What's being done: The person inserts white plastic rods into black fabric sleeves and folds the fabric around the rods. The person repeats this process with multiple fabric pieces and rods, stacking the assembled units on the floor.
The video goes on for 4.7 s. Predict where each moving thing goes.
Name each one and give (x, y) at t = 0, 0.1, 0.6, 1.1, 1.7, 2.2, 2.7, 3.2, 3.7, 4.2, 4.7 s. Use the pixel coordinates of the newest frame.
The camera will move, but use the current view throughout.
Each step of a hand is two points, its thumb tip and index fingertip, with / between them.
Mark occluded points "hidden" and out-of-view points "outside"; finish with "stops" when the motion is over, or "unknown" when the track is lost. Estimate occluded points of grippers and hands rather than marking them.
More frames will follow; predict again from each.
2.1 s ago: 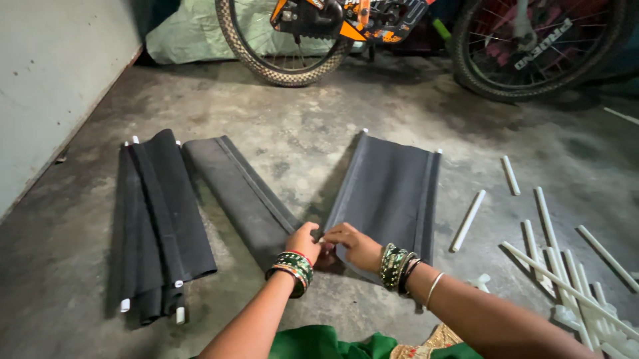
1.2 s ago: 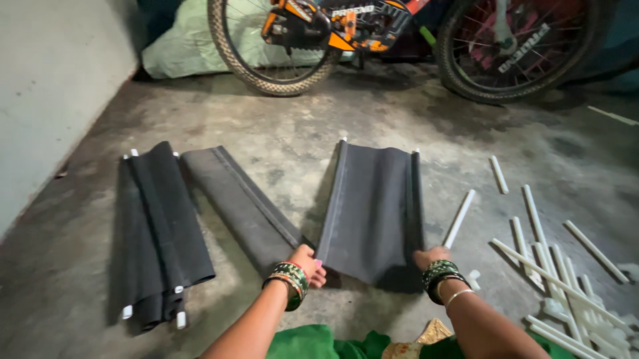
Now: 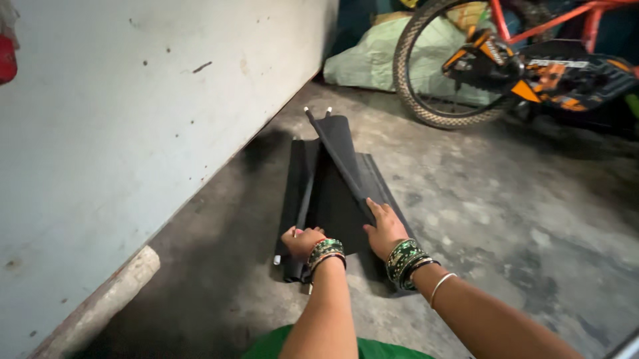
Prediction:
black fabric panel with rods inserted: (334, 189) (329, 192) (315, 196) (322, 201) stops
dark grey fabric sleeve without rods: (379, 194) (379, 194) (379, 194) (408, 209) (506, 242) (515, 275) (488, 267) stops
left hand: (305, 233)/(298, 228) (296, 233)/(290, 230) (290, 243)/(279, 242) (395, 256)/(391, 245) (498, 294)/(482, 278) (494, 317)/(501, 313) outside outside outside outside outside
right hand: (367, 228)/(369, 199) (359, 228)/(361, 199) (353, 248)/(353, 227) (424, 272)/(436, 255) (537, 284)/(533, 268) outside outside outside outside outside outside

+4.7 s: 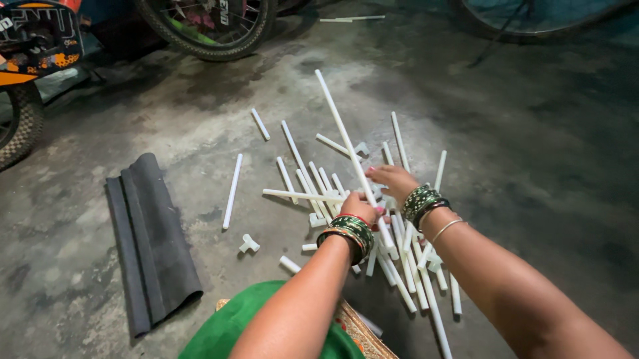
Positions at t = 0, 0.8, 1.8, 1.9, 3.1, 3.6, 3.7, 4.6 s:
dark grey fabric sleeve without rods: (152, 242) (152, 242) (152, 242) (152, 242) (163, 234) (171, 228) (176, 224) (187, 204)
long white plastic rod: (356, 165) (356, 160) (252, 71) (206, 77) outside (5, 311) outside (64, 288)
long white plastic rod: (428, 289) (426, 281) (263, 177) (225, 183) outside outside outside outside
left hand: (380, 208)/(372, 197) (348, 221)/(340, 212) (301, 205)/(283, 201) (269, 206)/(259, 204) outside outside outside (90, 348)/(89, 345)
right hand: (374, 170)/(368, 173) (392, 205)/(410, 200) (273, 132)/(275, 120) (233, 130)/(237, 119) (149, 323)/(140, 300) (163, 317)/(150, 292) (171, 296)/(160, 287) (222, 216)/(224, 213)

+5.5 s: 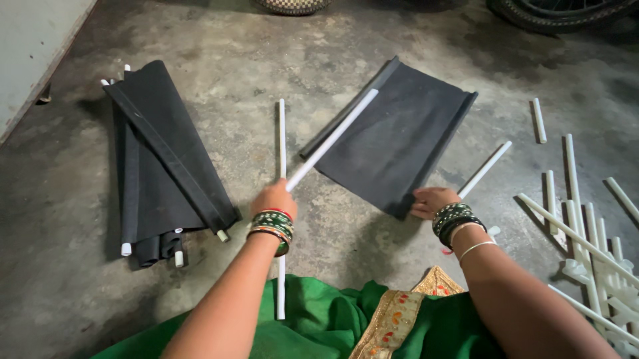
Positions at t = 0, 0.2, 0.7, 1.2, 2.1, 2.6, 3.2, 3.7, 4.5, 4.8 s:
dark grey fabric sleeve without rods: (389, 138) (385, 136) (382, 135) (380, 126) (443, 112) (438, 104) stops
long white plastic rod: (321, 151) (313, 149) (321, 151) (322, 151) (327, 167) (283, 179) (270, 175) (271, 181) (274, 178) (275, 176)
left hand: (286, 195)/(287, 189) (281, 193)/(279, 189) (290, 195)/(287, 192) (291, 196)/(289, 193) (268, 190)/(277, 188) (215, 205)/(234, 195) (201, 195)/(212, 189) (202, 199)/(214, 195) (207, 195)/(218, 194) (211, 193)/(222, 192)
right hand: (422, 193)/(409, 191) (408, 195)/(408, 200) (401, 181)/(398, 183) (388, 160)/(385, 167) (430, 160)/(425, 157) (397, 168)/(398, 153) (394, 169)/(390, 145) (393, 166)/(386, 142) (391, 165)/(383, 142) (388, 165)/(382, 141)

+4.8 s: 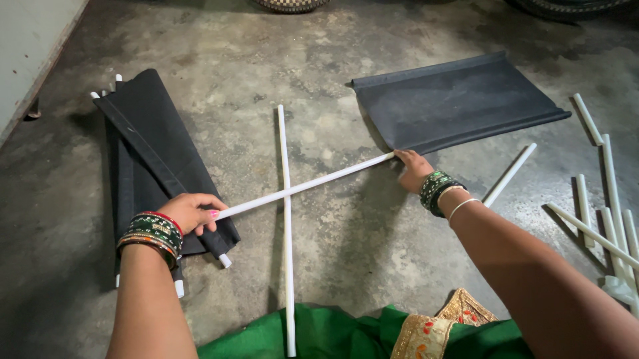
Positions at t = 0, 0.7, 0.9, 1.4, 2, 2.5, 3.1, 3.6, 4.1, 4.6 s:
long white plastic rod: (282, 194) (278, 193) (278, 194) (279, 201) (280, 200) (280, 200) (282, 200) (285, 196) (281, 198) (264, 197)
left hand: (212, 217)/(224, 215) (208, 213)/(219, 211) (205, 213)/(218, 212) (202, 218)/(220, 217) (207, 215)/(223, 219) (215, 213)/(218, 228) (220, 212)/(219, 230) (221, 209)/(220, 226) (241, 212)/(251, 207) (226, 211)/(237, 206)
right hand: (403, 175)/(396, 149) (409, 169)/(397, 155) (415, 168)/(403, 153) (417, 169)/(403, 151) (415, 168)/(403, 154) (418, 165)/(407, 157) (409, 163)/(408, 160) (415, 157)/(417, 154) (423, 162)/(430, 159) (423, 164)/(428, 158)

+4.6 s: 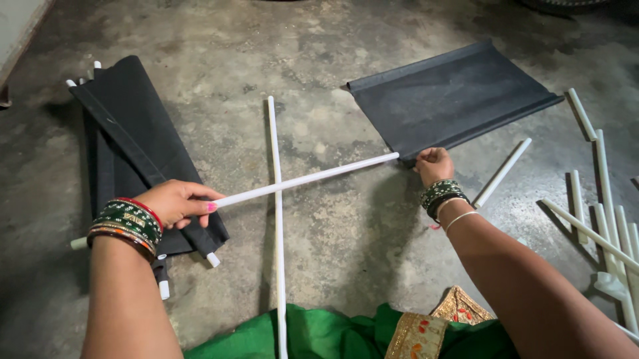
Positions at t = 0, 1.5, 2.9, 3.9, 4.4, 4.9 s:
long white plastic rod: (253, 193) (264, 197) (273, 198) (294, 202) (293, 199) (305, 198)
left hand: (211, 208)/(223, 203) (222, 210)/(235, 206) (232, 210)/(244, 208) (261, 207)/(271, 217) (258, 206)/(263, 215) (270, 207)/(280, 210)
right hand: (417, 159)/(422, 153) (414, 160)/(418, 158) (417, 157)/(421, 156) (437, 157)/(434, 162) (437, 162)/(437, 165) (446, 154)/(444, 155)

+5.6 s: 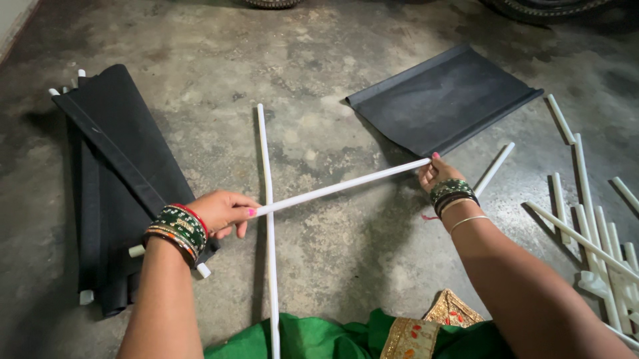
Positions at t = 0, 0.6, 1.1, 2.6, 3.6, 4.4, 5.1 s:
long white plastic rod: (293, 201) (286, 189) (290, 199) (293, 194) (315, 195) (318, 195) (322, 198)
left hand: (252, 214)/(261, 216) (252, 198)/(258, 197) (257, 206)/(263, 205) (261, 202)/(267, 202) (279, 205)/(289, 205) (279, 205)/(290, 204) (282, 210)/(292, 208)
right hand: (436, 157)/(434, 156) (432, 161)/(429, 163) (444, 169)/(447, 163) (431, 158)/(429, 158) (452, 151)/(449, 151) (456, 148)/(452, 153) (460, 155)/(460, 151)

